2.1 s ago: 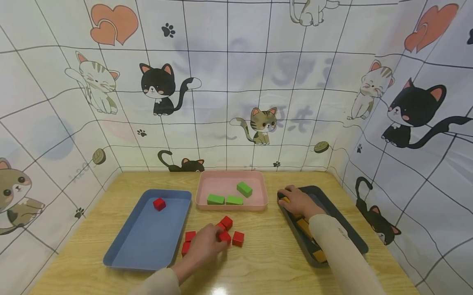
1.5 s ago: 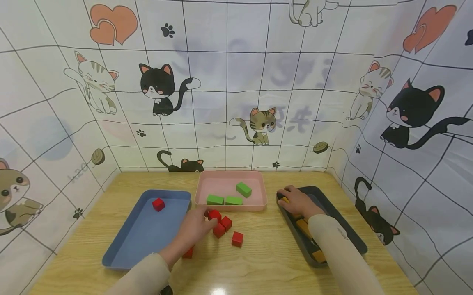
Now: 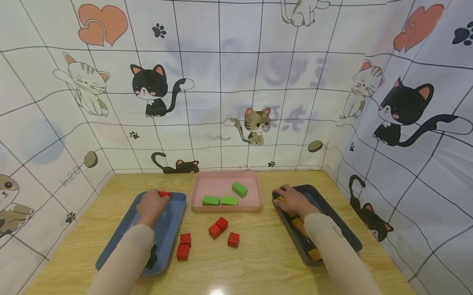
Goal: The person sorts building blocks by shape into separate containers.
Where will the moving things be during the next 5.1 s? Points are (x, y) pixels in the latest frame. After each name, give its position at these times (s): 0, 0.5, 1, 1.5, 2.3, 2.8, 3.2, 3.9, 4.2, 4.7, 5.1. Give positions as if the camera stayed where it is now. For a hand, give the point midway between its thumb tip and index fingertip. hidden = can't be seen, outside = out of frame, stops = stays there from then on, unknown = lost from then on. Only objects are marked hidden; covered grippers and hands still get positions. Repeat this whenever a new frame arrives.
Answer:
left hand: (167, 199) (165, 196) (173, 191) (194, 191) (220, 208) (232, 226) (237, 234) (239, 242) stops

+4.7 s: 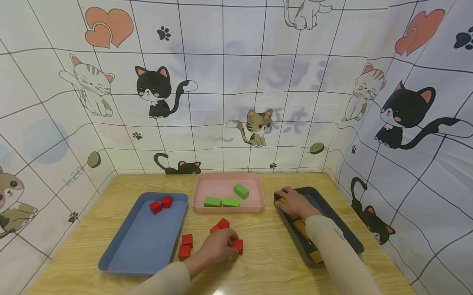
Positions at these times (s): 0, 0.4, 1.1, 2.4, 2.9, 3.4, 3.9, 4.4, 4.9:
red cube block: (238, 246) (237, 241) (230, 222) (181, 196) (160, 200) (165, 210) stops
left hand: (240, 247) (241, 243) (233, 224) (183, 196) (162, 201) (163, 203) (177, 195) (201, 197) (216, 209)

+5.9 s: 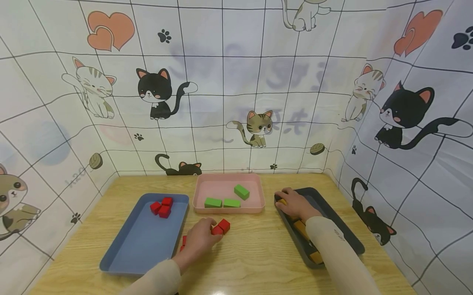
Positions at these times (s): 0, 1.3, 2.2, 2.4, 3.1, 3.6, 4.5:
red cube block: (217, 231) (215, 230) (211, 217) (208, 212) (192, 203) (178, 198) (174, 198)
left hand: (222, 232) (218, 233) (216, 219) (211, 214) (196, 204) (180, 199) (175, 198)

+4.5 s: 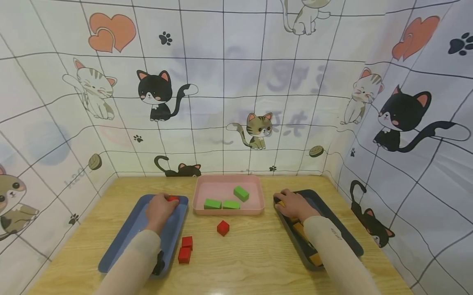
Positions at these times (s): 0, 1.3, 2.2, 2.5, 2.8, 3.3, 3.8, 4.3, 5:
red cube block: (173, 199) hidden (181, 205) stops
left hand: (175, 199) (197, 195) (213, 202) (218, 205) (222, 211) (226, 221) (227, 226) (226, 229) (226, 230)

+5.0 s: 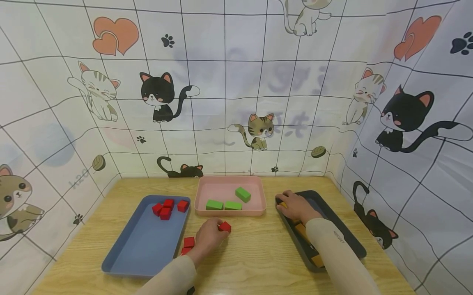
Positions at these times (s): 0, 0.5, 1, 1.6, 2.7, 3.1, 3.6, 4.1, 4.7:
red cube block: (225, 227) (225, 224) (224, 220) (219, 211) (196, 203) (181, 204) (159, 205) (150, 210) (151, 220)
left hand: (227, 230) (228, 227) (227, 222) (222, 214) (198, 203) (181, 205) (161, 208) (150, 212) (151, 210)

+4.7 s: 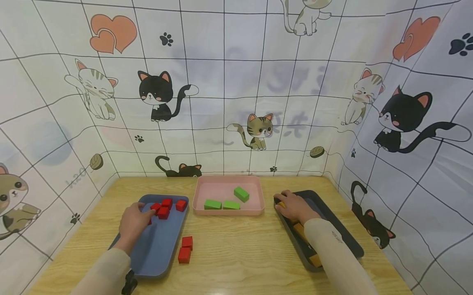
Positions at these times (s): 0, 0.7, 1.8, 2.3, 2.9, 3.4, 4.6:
left hand: (149, 209) (146, 209) (128, 219) (125, 221) stops
right hand: (279, 202) (278, 202) (278, 201) (261, 200) (216, 223) (200, 234) (194, 243)

